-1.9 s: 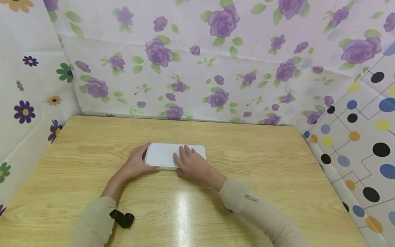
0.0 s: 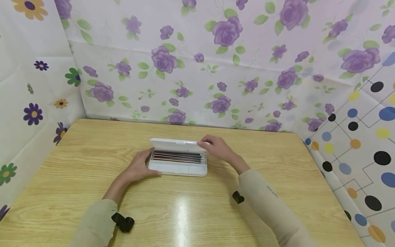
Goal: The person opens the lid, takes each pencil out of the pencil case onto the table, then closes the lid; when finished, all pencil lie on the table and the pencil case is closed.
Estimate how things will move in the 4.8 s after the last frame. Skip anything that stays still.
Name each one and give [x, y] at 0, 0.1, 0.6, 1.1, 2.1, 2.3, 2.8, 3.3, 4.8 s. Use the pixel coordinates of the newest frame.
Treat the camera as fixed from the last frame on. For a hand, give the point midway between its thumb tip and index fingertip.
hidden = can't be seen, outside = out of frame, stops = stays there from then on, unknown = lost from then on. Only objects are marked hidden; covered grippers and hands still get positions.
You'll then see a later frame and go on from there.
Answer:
right hand: [196, 144] [197, 143] [204, 133] [204, 132] [204, 132] [206, 133] [208, 141] [189, 153] [186, 149]

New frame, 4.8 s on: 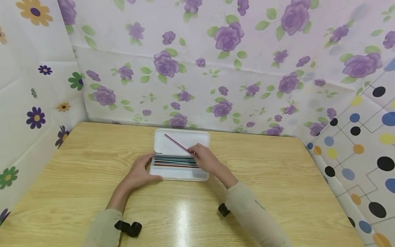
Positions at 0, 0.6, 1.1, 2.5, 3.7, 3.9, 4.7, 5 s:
red pencil: [181, 147] [212, 143] [224, 152] [222, 156] stops
right hand: [187, 153] [208, 148] [220, 153] [220, 153] [185, 160] [185, 161] [185, 158] [186, 155]

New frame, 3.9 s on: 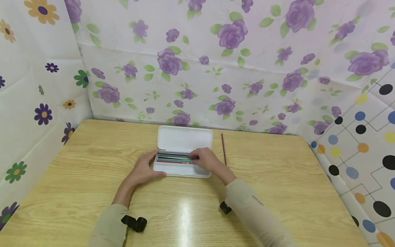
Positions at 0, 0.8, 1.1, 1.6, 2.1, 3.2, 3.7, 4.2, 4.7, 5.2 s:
green pencil: hidden [180, 155] [182, 149] [196, 140] [213, 140] [236, 155] [233, 155] stops
right hand: [188, 159] [188, 156] [188, 153] [196, 146] [210, 144] [229, 157] [228, 156] [228, 154] [221, 148] [199, 153]

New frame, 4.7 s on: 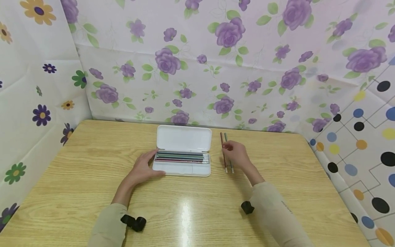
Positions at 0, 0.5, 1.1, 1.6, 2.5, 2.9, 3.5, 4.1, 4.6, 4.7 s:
black pencil: hidden hidden hidden [180, 160] [183, 154] [194, 149] [226, 146] [238, 152] stops
right hand: [220, 147] [198, 152] [187, 159] [187, 160] [188, 155] [196, 153] [222, 147] [233, 152] stops

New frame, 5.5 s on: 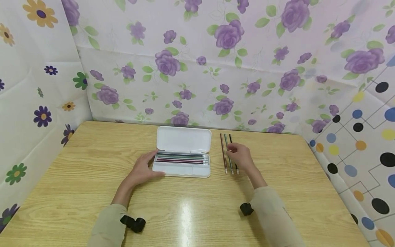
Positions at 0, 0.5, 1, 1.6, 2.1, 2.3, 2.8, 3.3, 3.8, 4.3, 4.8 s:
red pencil: hidden hidden hidden [179, 159] [186, 149] [194, 144] [216, 140] [233, 144] [243, 152] stops
right hand: [223, 148] [199, 153] [188, 161] [187, 161] [190, 155] [196, 151] [213, 146] [230, 148] [239, 155] stops

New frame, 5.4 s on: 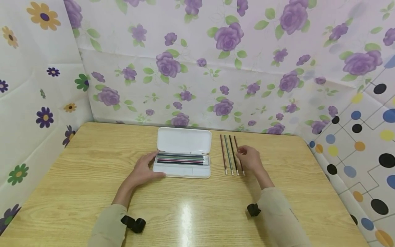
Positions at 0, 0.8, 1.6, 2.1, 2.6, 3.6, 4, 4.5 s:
dark blue pencil: hidden hidden hidden [179, 157] [186, 145] [222, 140] [237, 146] [245, 155]
right hand: [234, 151] [195, 156] [191, 159] [191, 159] [195, 155] [222, 149] [235, 152] [243, 160]

